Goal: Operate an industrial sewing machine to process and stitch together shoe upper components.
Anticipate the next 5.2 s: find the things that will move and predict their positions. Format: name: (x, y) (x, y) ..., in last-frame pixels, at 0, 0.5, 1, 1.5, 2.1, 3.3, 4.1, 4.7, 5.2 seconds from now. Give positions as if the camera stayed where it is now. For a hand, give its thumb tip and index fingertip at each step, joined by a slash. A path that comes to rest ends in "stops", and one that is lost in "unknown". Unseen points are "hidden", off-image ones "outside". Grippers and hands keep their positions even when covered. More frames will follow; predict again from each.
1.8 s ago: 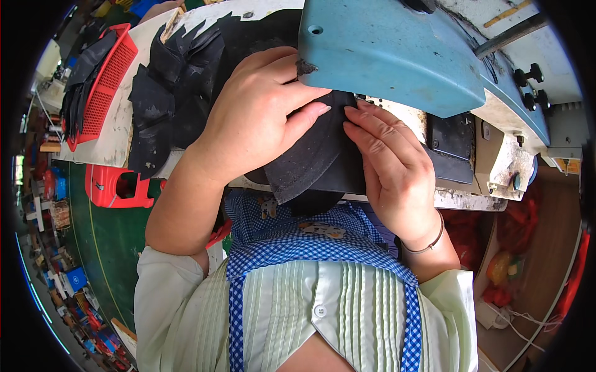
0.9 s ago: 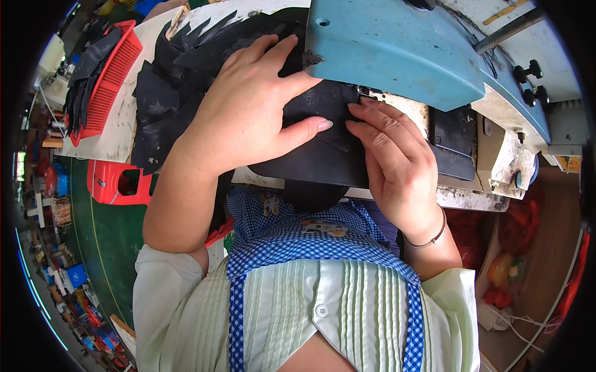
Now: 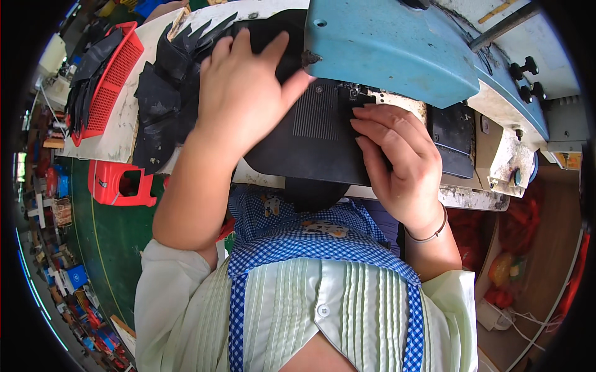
black shoe upper piece: (247, 79) (260, 147) (235, 181) (293, 166) (317, 195) stops
black shoe upper piece: hidden hidden (198, 107) (198, 107) (213, 103) (255, 167) (256, 163) (270, 155) (294, 144)
left hand: (305, 84)/(285, 43) (227, 104)/(221, 77) (181, 131)/(177, 128) (182, 129)/(170, 123) (213, 93)/(206, 89) (179, 138)/(173, 127) (211, 181)/(203, 157) (246, 161)/(235, 122) (329, 153)/(335, 105)
right hand: (368, 140)/(362, 126) (308, 189)/(296, 170) (280, 175)/(274, 132) (331, 167)/(333, 157) (348, 185)/(348, 170) (319, 197)/(294, 171) (321, 192)/(298, 168) (341, 174)/(324, 150) (372, 149)/(356, 132)

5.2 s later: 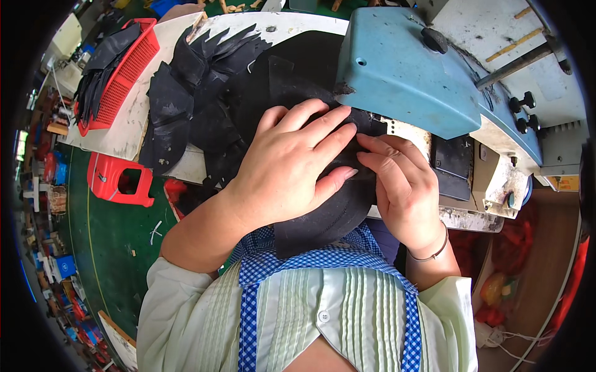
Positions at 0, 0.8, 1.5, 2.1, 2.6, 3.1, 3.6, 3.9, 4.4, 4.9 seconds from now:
black shoe upper piece: (312, 163) (318, 165) (316, 158) (313, 152) (319, 145) (316, 128) (306, 116) (300, 107) (287, 83) (285, 155)
left hand: (339, 172)/(349, 128) (343, 156)/(348, 121) (344, 146)/(348, 123) (342, 135)/(348, 112) (338, 126)/(351, 108) (328, 137)/(341, 112) (334, 130)/(338, 103) (337, 142)/(343, 99) (331, 121)/(329, 80) (328, 203)/(325, 140)
right hand: (379, 171)/(366, 154) (376, 174)/(368, 146) (376, 174)/(369, 140) (378, 169)/(366, 138) unknown

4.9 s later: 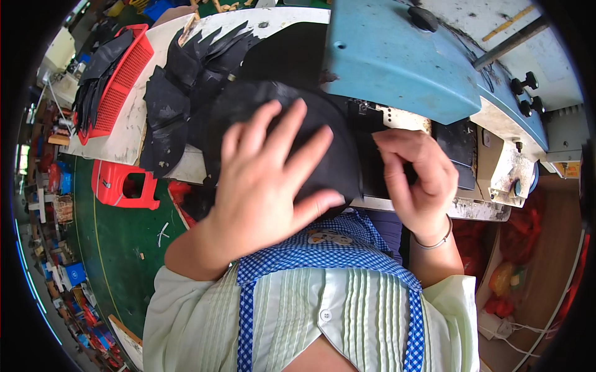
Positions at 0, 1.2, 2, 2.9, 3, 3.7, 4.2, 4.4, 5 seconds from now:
black shoe upper piece: (284, 149) (301, 179) (326, 205) stops
black shoe upper piece: hidden (223, 116) (170, 91) (310, 150) (311, 150) (316, 147) (315, 148) (315, 147) (311, 141)
left hand: (330, 198)/(324, 132) (211, 120)/(201, 109) (144, 84)/(137, 93) (338, 165)/(346, 125) (339, 163)/(347, 124) (342, 147)/(351, 110) (345, 139)/(354, 114) (343, 139)/(352, 108) (343, 131)/(342, 103)
right hand: (389, 151)/(384, 141) (332, 191)/(337, 182) (351, 209)/(347, 204) (376, 174)/(363, 137) (376, 173)/(364, 137) (379, 173)/(369, 137) (380, 177)/(371, 137) (379, 176)/(370, 137) (381, 162)/(366, 136)

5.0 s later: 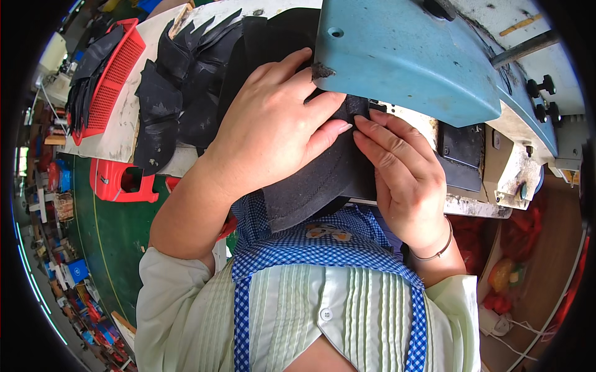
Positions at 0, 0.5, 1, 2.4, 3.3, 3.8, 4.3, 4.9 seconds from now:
black shoe upper piece: (303, 138) (305, 132) (304, 118) (263, 72) (281, 167) (262, 210) (327, 179) (308, 205)
black shoe upper piece with yellowish spot: (218, 109) (218, 109) (218, 109) (218, 109) (218, 109) (218, 109) (218, 109) (164, 129)
left hand: (336, 127)/(335, 97) (334, 123)/(342, 100) (320, 123)/(331, 99) (337, 103)/(323, 48) (240, 106)/(235, 85) (164, 134)/(168, 130) (210, 100)/(194, 88) (153, 123)/(138, 133)
right hand: (378, 160)/(361, 133) (373, 168)/(363, 132) (380, 159)/(362, 131) (379, 158)/(366, 124) (325, 199)/(316, 186) (296, 195)/(291, 181) (353, 164)/(354, 155) (337, 217)/(328, 216)

